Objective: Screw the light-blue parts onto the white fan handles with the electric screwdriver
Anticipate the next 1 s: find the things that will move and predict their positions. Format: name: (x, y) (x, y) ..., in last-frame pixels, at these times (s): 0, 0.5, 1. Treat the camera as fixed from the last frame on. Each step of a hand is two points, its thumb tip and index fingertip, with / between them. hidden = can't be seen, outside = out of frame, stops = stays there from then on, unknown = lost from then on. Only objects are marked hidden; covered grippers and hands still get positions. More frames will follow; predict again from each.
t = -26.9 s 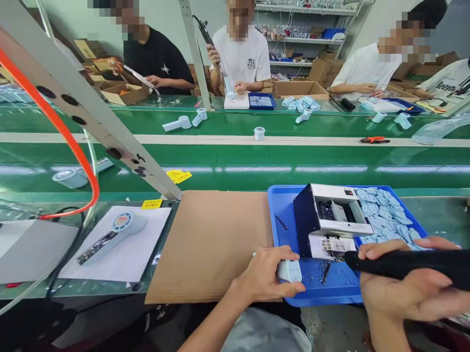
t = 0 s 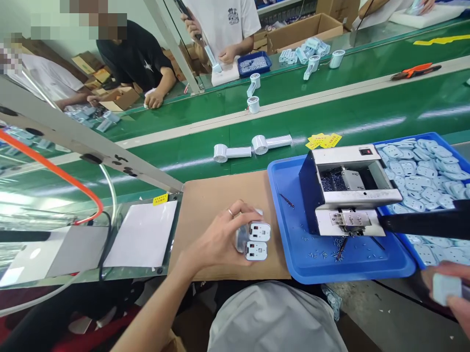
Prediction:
pair of white fan handles: (255, 241) (270, 240) (272, 245)
light-blue plastic cap: hidden (282, 225) (265, 230)
light-blue plastic cap: hidden (306, 231) (287, 229)
left hand: (257, 252)/(264, 222) (284, 255)/(267, 220) (289, 252)/(263, 230)

